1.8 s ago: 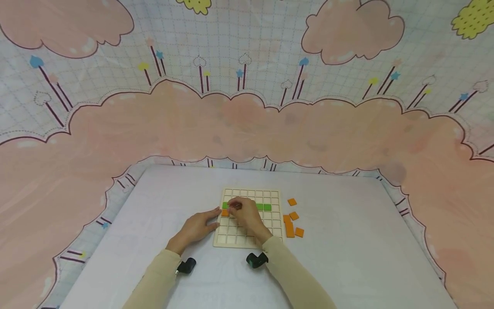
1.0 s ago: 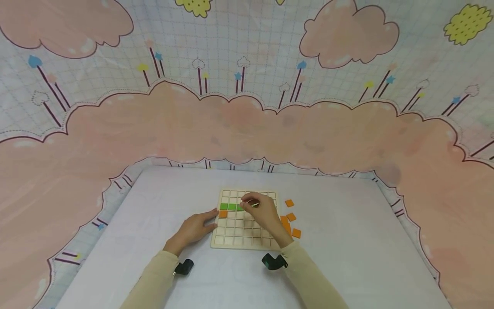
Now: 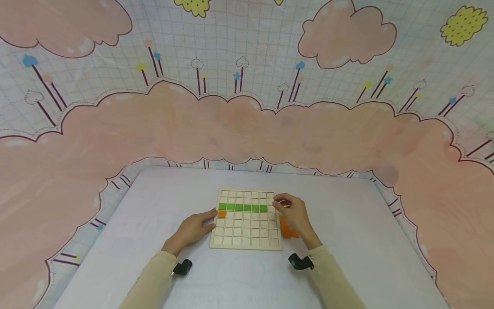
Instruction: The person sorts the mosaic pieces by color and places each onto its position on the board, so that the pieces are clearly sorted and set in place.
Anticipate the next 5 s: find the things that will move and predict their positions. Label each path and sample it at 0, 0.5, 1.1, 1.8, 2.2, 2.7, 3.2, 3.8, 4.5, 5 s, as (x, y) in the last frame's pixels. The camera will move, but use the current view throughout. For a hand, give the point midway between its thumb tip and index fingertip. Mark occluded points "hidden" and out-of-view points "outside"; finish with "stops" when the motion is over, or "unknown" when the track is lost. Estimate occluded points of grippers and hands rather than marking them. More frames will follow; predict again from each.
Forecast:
orange square mosaic tile: (290, 216) (290, 216) (290, 216) (290, 216) (291, 218) (291, 217) (285, 212) (270, 212) (256, 211) (248, 212)
right hand: (268, 201) (281, 202) (288, 212) (285, 215) (287, 217) (289, 216) (282, 211) (267, 210) (253, 211) (245, 211)

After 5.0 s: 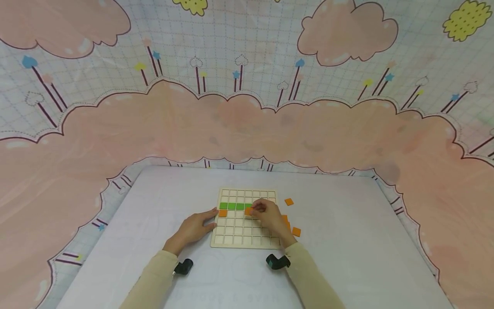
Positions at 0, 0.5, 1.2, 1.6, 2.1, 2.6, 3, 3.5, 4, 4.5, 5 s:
orange square mosaic tile: (249, 211) (240, 212) (233, 211) stops
right hand: (245, 210) (237, 210) (231, 209) (229, 209) (228, 209) (228, 209) (228, 210) (228, 212) (229, 210) (241, 207) (257, 203)

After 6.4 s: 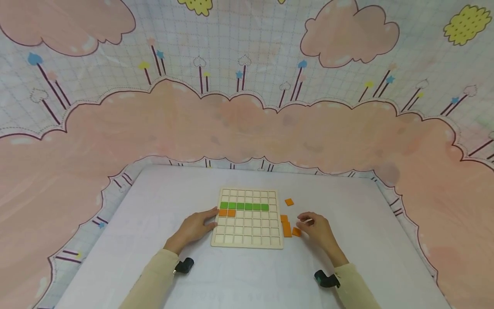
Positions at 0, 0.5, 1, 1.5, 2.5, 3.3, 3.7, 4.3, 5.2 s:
orange square mosaic tile: (296, 232) (296, 231) (296, 231) (298, 230) (290, 221) (275, 215) (265, 215) (255, 213) (242, 211)
right hand: (293, 221) (293, 228) (293, 231) (293, 231) (287, 221) (271, 214) (262, 214) (252, 211) (238, 209)

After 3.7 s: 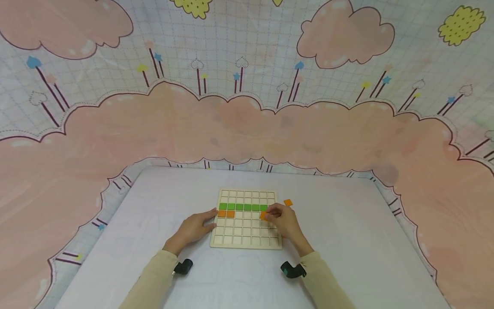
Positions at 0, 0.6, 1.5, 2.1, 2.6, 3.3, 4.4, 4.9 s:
orange square mosaic tile: (264, 215) (254, 214) (241, 212) stops
right hand: (260, 215) (251, 212) (237, 210) (236, 211) (235, 212) (234, 211) (246, 205) (261, 206)

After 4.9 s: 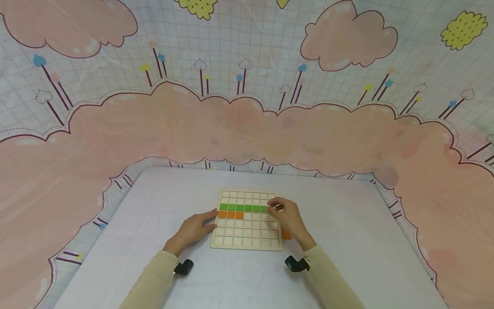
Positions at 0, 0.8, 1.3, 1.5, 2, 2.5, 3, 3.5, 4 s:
orange square mosaic tile: (284, 220) (284, 220) (284, 220) (284, 220) (284, 220) (285, 220) (286, 219) (283, 216) (276, 213)
right hand: (262, 206) (277, 213) (280, 217) (280, 219) (279, 221) (281, 221) (284, 219) (280, 215) (272, 212)

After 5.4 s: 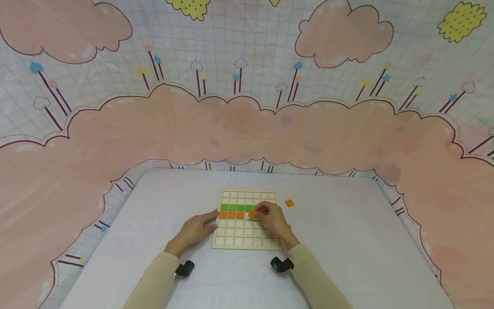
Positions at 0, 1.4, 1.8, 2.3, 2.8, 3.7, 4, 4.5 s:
right hand: (250, 213) (245, 213) (245, 213) (245, 211) (247, 211) (271, 222) (279, 222) (286, 218)

